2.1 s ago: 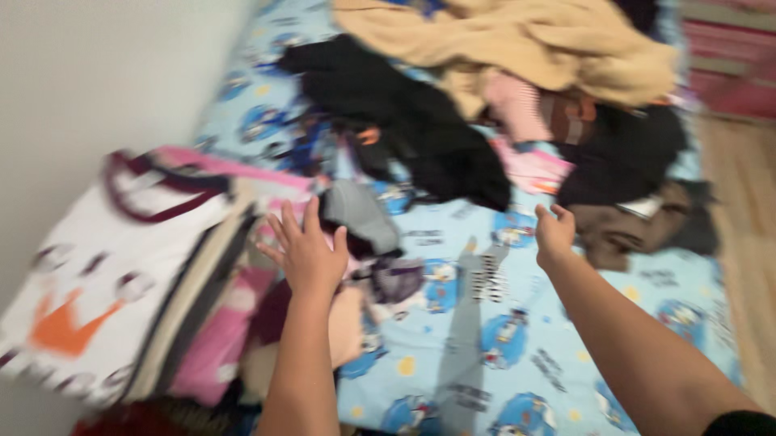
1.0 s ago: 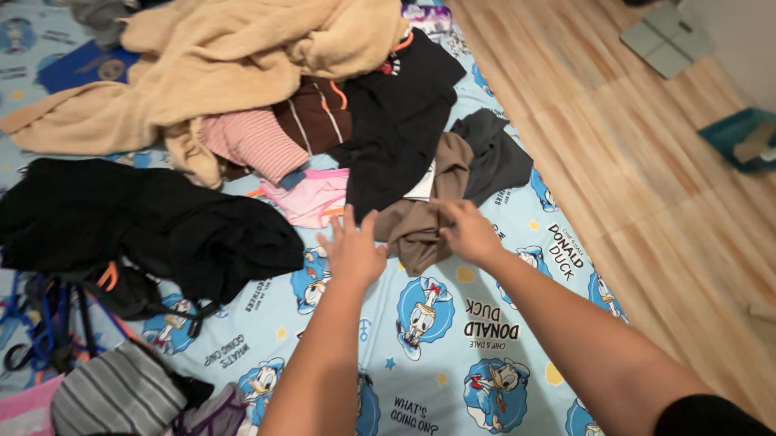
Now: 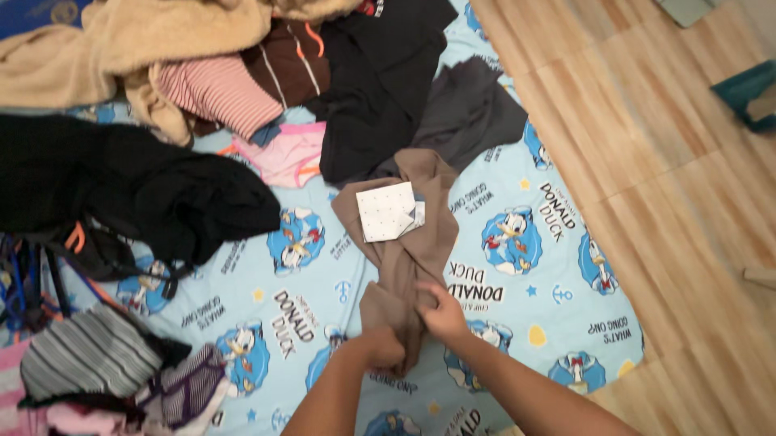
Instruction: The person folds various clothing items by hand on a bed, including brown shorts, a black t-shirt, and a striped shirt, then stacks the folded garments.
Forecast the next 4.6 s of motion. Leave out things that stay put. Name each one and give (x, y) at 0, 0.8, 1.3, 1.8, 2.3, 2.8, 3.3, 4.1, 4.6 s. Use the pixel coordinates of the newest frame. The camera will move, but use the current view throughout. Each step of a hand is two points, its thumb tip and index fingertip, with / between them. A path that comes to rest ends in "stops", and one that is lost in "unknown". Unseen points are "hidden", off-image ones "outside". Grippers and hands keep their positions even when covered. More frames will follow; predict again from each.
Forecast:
brown short-sleeved top: (403, 257) (374, 334) (362, 317) (362, 317) (362, 317) (362, 317) (362, 317) (362, 317) (382, 299)
white dotted handkerchief: (389, 211) (350, 292) (289, 335) (176, 382) outside outside outside hidden hidden
left hand: (394, 365)/(386, 369) (349, 361)/(359, 337) (257, 340)/(272, 312) (167, 400)/(150, 375) outside outside outside (364, 338)/(340, 298) (330, 356)/(312, 347)
right hand: (420, 309)/(418, 290) (368, 305)/(361, 292) (306, 323)/(311, 288) (200, 383)/(211, 311) outside outside (66, 420)/(20, 375) (393, 301)/(372, 262) (431, 300)/(414, 287)

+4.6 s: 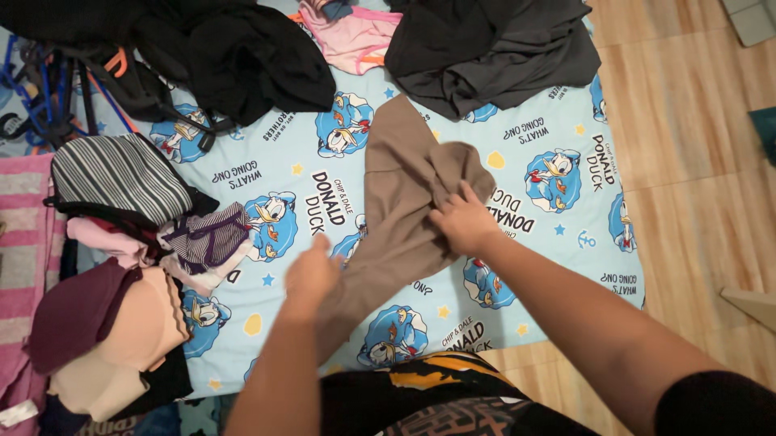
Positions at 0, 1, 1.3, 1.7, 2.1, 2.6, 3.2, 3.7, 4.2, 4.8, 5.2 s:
brown short-sleeved top: (406, 216) (332, 181) (336, 188) (362, 119) (370, 51) (414, 206) (422, 173) (420, 172) (419, 171) (441, 67) (419, 187)
left hand: (342, 257)/(326, 246) (269, 133)/(275, 133) (370, 116)/(376, 122) (202, 78)/(204, 58) (143, 64)/(147, 30) (295, 322)/(301, 318) (310, 211)/(285, 201) (314, 257)/(302, 231) (284, 181)/(278, 179) outside (294, 259)/(294, 250)
right hand: (450, 231)/(436, 216) (505, 92)/(511, 62) (365, 194)/(365, 161) (488, 73)/(479, 56) (571, 37)/(570, 22) (508, 297)/(482, 286) (519, 230)/(521, 222) (519, 246)/(516, 238) (544, 217)/(535, 216) (660, 85)/(666, 86) (525, 265)/(533, 252)

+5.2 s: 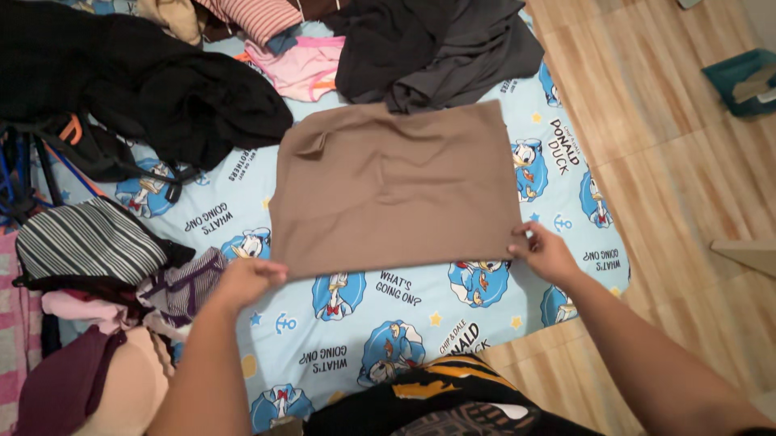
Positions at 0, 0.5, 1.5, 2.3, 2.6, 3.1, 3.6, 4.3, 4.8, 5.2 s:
brown short-sleeved top: (394, 190) (390, 209) (386, 180) (385, 182) (381, 188) (382, 208) (391, 229) (392, 217) stops
left hand: (284, 279)/(283, 271) (279, 308)/(281, 303) (285, 201)/(289, 194) (298, 144)/(277, 144) (290, 132)/(276, 128) (263, 232)/(265, 223) (289, 296)/(287, 288) (291, 281)/(300, 275) (380, 225)/(374, 200) (323, 227)/(297, 201)
right hand: (510, 249)/(515, 235) (505, 276)/(509, 271) (380, 198)/(380, 197) (459, 145)/(453, 122) (457, 148)/(455, 106) (506, 205)/(503, 201) (506, 256)/(496, 246) (502, 249)/(498, 245) (390, 242)/(385, 209) (458, 206)/(477, 172)

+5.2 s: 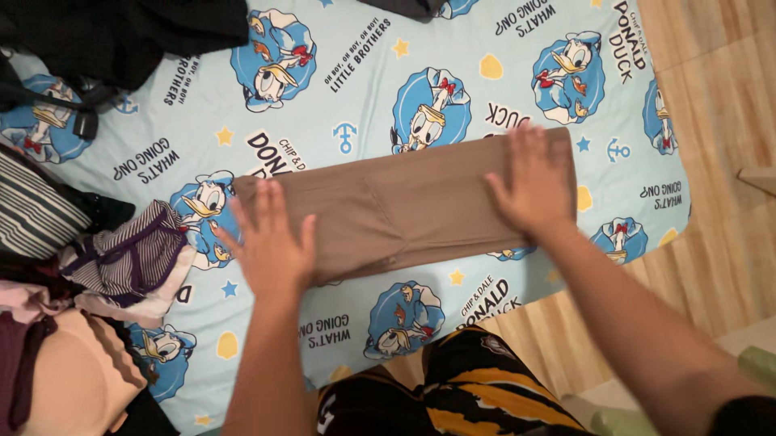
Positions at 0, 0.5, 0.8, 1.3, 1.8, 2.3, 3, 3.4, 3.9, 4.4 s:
brown short-sleeved top: (406, 206) (406, 206) (406, 206) (406, 206) (406, 206) (406, 206) (413, 230) (338, 249) (300, 242) (193, 240)
left hand: (309, 217)/(268, 183) (404, 220)/(379, 183) (354, 216)/(317, 178) (383, 205)/(365, 172) (294, 205)/(257, 173) (378, 242)/(352, 206) (435, 239)/(423, 218) (330, 256)/(308, 255) (283, 259)/(250, 231) (267, 232)/(288, 204)
right hand: (489, 176)/(515, 128) (413, 230)/(419, 184) (460, 200)/(480, 152) (423, 210)/(424, 168) (519, 161)/(540, 118) (466, 231)/(480, 186) (522, 218)/(530, 193) (413, 256)/(402, 230) (371, 239)/(375, 217) (268, 357)/(234, 306)

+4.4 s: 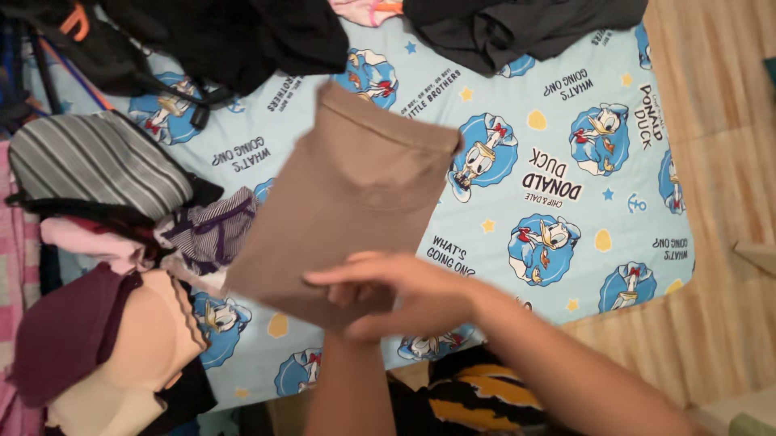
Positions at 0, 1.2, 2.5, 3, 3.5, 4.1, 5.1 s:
brown short-sleeved top: (346, 208) outside outside hidden hidden hidden hidden
black printed t-shirt: hidden hidden outside outside outside outside (489, 74)
dark gray garment: (527, 30) (527, 30) (527, 30) (527, 30) (527, 30) outside (650, 131)
left hand: (347, 224)/(365, 204) outside (159, 162)/(74, 111) (415, 83)/(389, 27) (466, 68)/(471, 10) (445, 118)/(455, 71) (447, 228)/(438, 228)
right hand: (371, 321)/(338, 276) outside (294, 69)/(319, 39) (526, 58)/(535, 33) (500, 71)/(508, 13) (484, 108)/(487, 82) (514, 299)/(504, 271)

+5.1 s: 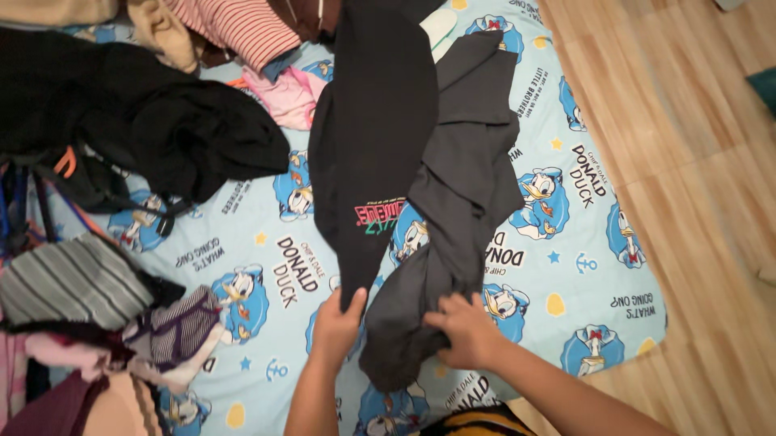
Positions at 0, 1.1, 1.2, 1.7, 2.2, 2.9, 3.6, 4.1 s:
black printed t-shirt: (370, 145) (325, 241) (323, 256) (305, 353) (340, 351) (286, 260) (317, 221) (348, 266)
dark gray garment: (455, 206) (305, 310) stops
left hand: (363, 290)/(361, 288) outside outside outside outside (170, 323)/(167, 313) (104, 395)/(108, 347) (172, 419)/(192, 388)
right hand: (442, 356)/(432, 326) (364, 401)/(326, 392) (374, 376)/(353, 356) (447, 325)/(434, 318) (506, 354)/(509, 337) (412, 62)/(410, 47) (550, 210)/(535, 209) (554, 297)/(541, 292)

